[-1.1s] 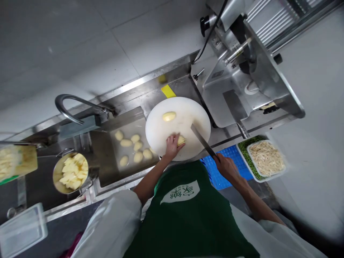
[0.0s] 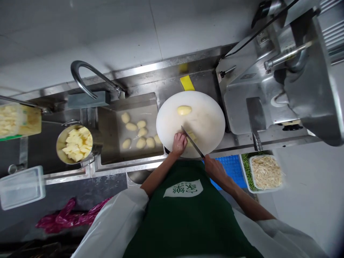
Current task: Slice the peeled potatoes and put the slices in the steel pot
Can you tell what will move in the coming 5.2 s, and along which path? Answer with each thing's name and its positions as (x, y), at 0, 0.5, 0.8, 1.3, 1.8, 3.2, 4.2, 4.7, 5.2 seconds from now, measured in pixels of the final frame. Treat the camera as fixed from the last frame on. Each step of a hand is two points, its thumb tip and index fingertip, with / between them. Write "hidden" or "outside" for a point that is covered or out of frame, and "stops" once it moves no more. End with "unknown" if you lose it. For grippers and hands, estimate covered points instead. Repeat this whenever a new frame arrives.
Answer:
cleaver with dark handle: (194, 143) (184, 148) (197, 139) (192, 140) (189, 136) (185, 139) stops
peeled potato: (190, 138) (187, 137) (198, 133) (197, 130) stops
peeled potato: (184, 110) (184, 110) (183, 112) (178, 133) (178, 134) (176, 136) (175, 136) (175, 134) (175, 133)
left hand: (186, 138)/(188, 137) (173, 105)/(173, 105) (183, 116)/(186, 110) (179, 132)/(180, 131) (178, 132)/(180, 131) (175, 135)/(178, 133) (174, 137)/(177, 134) stops
right hand: (205, 161)/(205, 162) (200, 161)/(202, 163) (207, 153)/(209, 155) (203, 154)/(204, 157) (200, 151)/(201, 153) (196, 152)/(198, 153) stops

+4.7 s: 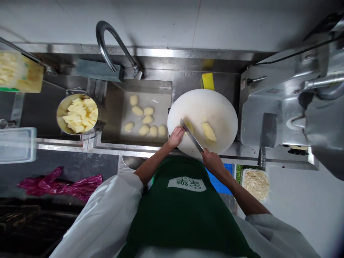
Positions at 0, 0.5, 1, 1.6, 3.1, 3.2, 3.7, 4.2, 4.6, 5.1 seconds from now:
cleaver with dark handle: (193, 138) (193, 138) (195, 141) (205, 145) (233, 155) (242, 153) (230, 149) (210, 138) (184, 133) (83, 121)
peeled potato: (209, 132) (209, 132) (209, 132) (209, 132) (209, 132) (209, 132) (217, 135) (212, 131) (183, 125) (62, 113)
peeled potato: (186, 130) (186, 129) (187, 128) (188, 134) (191, 136) (190, 135) (212, 133) hidden hidden hidden
left hand: (184, 134)/(187, 132) (183, 135)/(186, 132) (183, 135)/(185, 133) (186, 138)/(188, 129) (192, 145)/(196, 131) (193, 139)/(196, 128) (217, 138)/(218, 126) (217, 138)/(216, 126) (191, 131)/(185, 119) (74, 110)/(66, 105)
right hand: (202, 154)/(203, 156) (202, 155)/(204, 156) (206, 157)/(208, 159) (212, 164)/(212, 166) (248, 177)/(248, 170) (253, 176)/(251, 173) (230, 160)/(230, 163) (208, 151)/(207, 151) (184, 147)/(185, 148) (80, 131)/(85, 129)

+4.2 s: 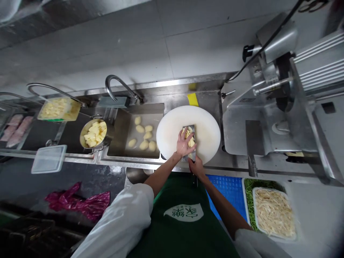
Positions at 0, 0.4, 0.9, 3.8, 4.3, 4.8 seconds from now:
cleaver with dark handle: (191, 145) (165, 142) (90, 136) hidden hidden hidden
peeled potato: (190, 139) (163, 134) (80, 131) hidden hidden hidden
left hand: (197, 145)/(194, 134) (170, 139)/(165, 130) (89, 129)/(85, 126) (39, 216)/(40, 216) unknown
right hand: (188, 158)/(189, 159) (164, 154)/(168, 156) (89, 143)/(93, 142) unknown

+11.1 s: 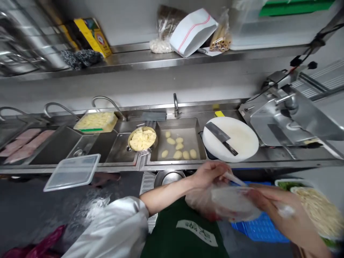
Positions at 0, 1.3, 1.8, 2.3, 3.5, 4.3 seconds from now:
clear plastic bag of food with red print: (223, 201) (222, 153) (219, 150) (210, 157) (308, 200) outside
left hand: (228, 164)/(227, 178) (226, 152)/(225, 148) (219, 134)/(218, 136) (188, 142)/(187, 144) (324, 223)/(321, 223) outside

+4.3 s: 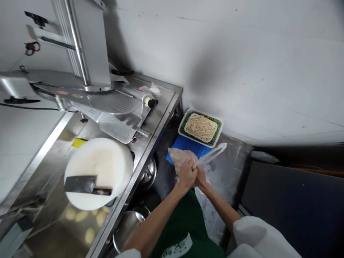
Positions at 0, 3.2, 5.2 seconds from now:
left hand: (195, 168)/(196, 167) outside (88, 228)/(90, 227)

